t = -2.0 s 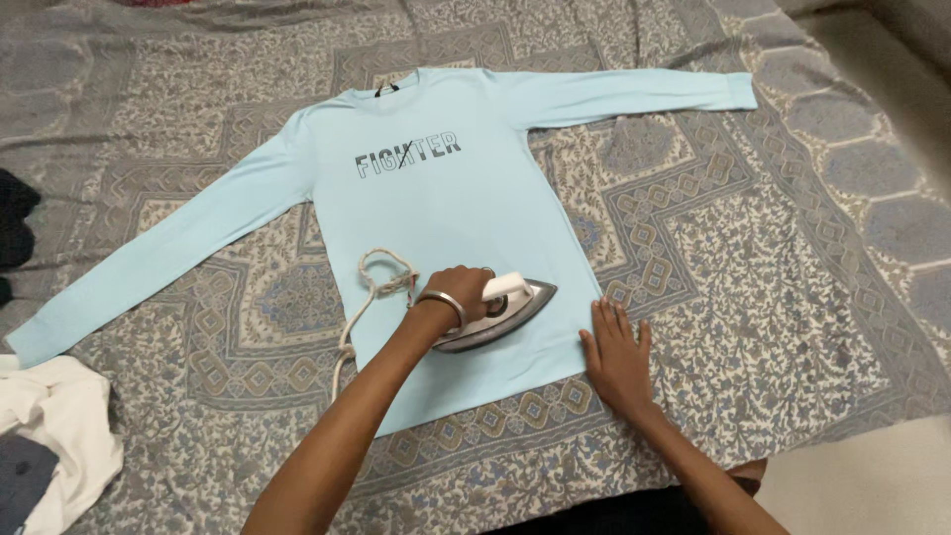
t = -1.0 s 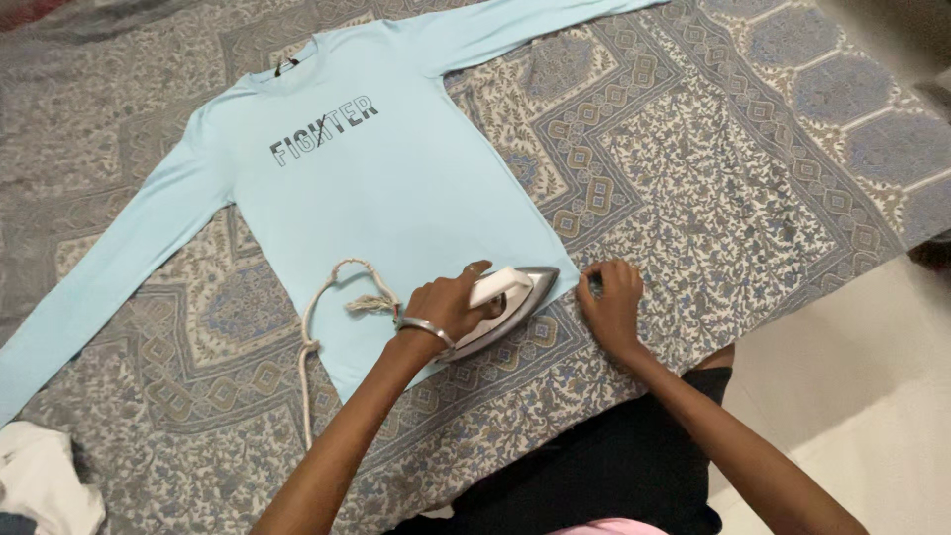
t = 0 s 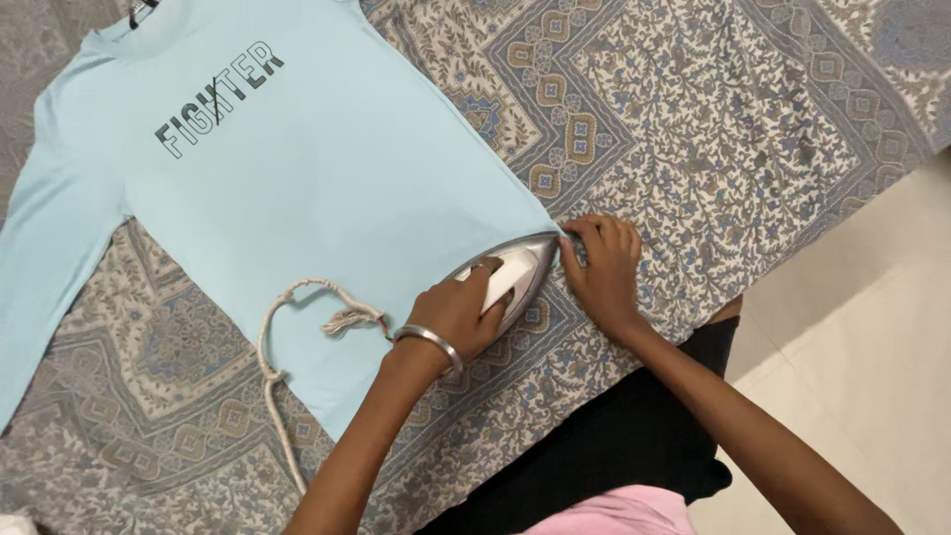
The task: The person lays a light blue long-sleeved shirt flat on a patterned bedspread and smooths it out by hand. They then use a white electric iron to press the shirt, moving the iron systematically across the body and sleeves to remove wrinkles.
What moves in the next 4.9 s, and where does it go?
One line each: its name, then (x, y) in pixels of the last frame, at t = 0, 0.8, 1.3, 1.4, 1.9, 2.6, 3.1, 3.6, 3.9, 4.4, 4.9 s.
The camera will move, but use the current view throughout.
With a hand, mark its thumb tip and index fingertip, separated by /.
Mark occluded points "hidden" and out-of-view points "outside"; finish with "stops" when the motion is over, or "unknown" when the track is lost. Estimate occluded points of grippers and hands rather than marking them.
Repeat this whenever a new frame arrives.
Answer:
white electric iron: (502, 291) (463, 340) (456, 351) (428, 375) (489, 305) (449, 331) (444, 357) (501, 304) (479, 319) (357, 416) (416, 356)
left hand: (503, 298)/(491, 259) (468, 362)/(456, 317) (458, 368)/(449, 326) (430, 393)/(422, 351) (488, 315)/(480, 279) (437, 353)/(439, 312) (445, 369)/(431, 338) (491, 311)/(489, 281) (476, 326)/(464, 301) (356, 425)/(339, 402) (412, 369)/(399, 341)
right hand: (561, 240)/(568, 227) (559, 248)/(572, 225) (568, 248)/(567, 233) (559, 250)/(563, 232) (547, 253)/(556, 236) (548, 260)/(554, 241) (553, 257)/(558, 237) (557, 255)/(557, 235) (558, 256)/(562, 229) (551, 262)/(547, 244) (551, 253)/(550, 237)

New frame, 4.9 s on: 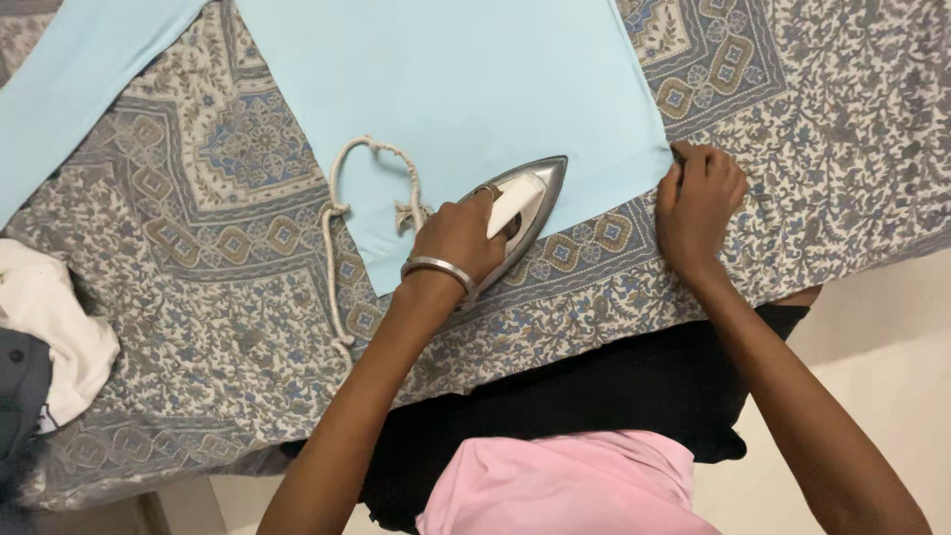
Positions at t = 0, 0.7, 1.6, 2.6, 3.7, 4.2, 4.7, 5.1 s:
white electric iron: (505, 224) (259, 319) (301, 275) (296, 259) (303, 200) (231, 120) (225, 90) (304, 165)
left hand: (499, 235)/(491, 204) (264, 319)/(238, 311) (300, 271)/(272, 268) (285, 252)/(262, 252) (297, 198)/(271, 192) (228, 100)/(203, 109) (225, 77)/(192, 75) (297, 185)/(280, 150)
right hand: (674, 169)/(680, 151) (619, 186)/(646, 139) (383, 360)/(360, 305) (383, 373)/(347, 305) (375, 368)/(343, 299) (375, 358)/(345, 291) stops

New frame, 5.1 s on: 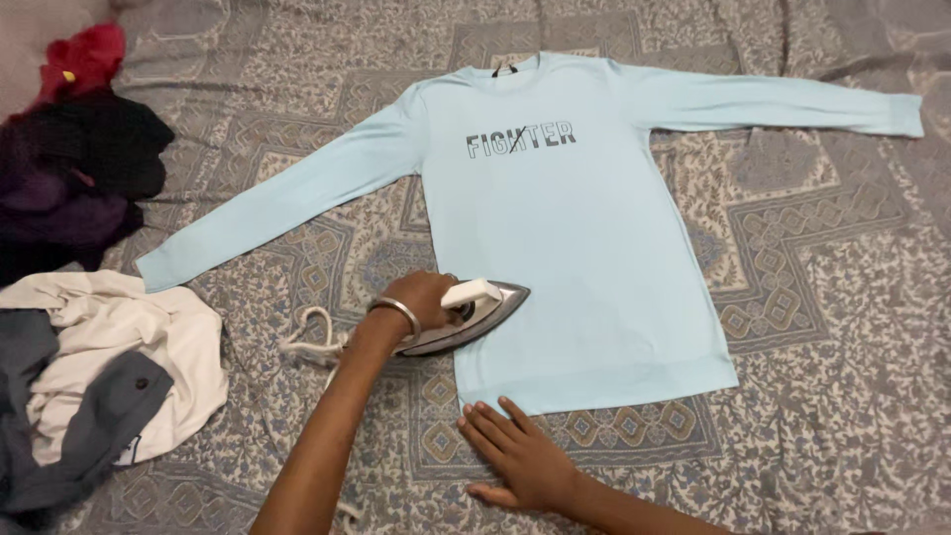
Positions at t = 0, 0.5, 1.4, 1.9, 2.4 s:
white electric iron: (464, 315) (438, 234) (428, 229) (438, 320) (457, 405)
left hand: (455, 327)/(450, 301) (447, 230)/(423, 219) (436, 232)/(410, 214) (440, 337)/(426, 316) (454, 432)/(440, 400)
right hand: (470, 491)/(465, 422) (470, 488)/(464, 420) (471, 488)/(466, 424) (472, 481)/(461, 433) (471, 457)/(481, 409)

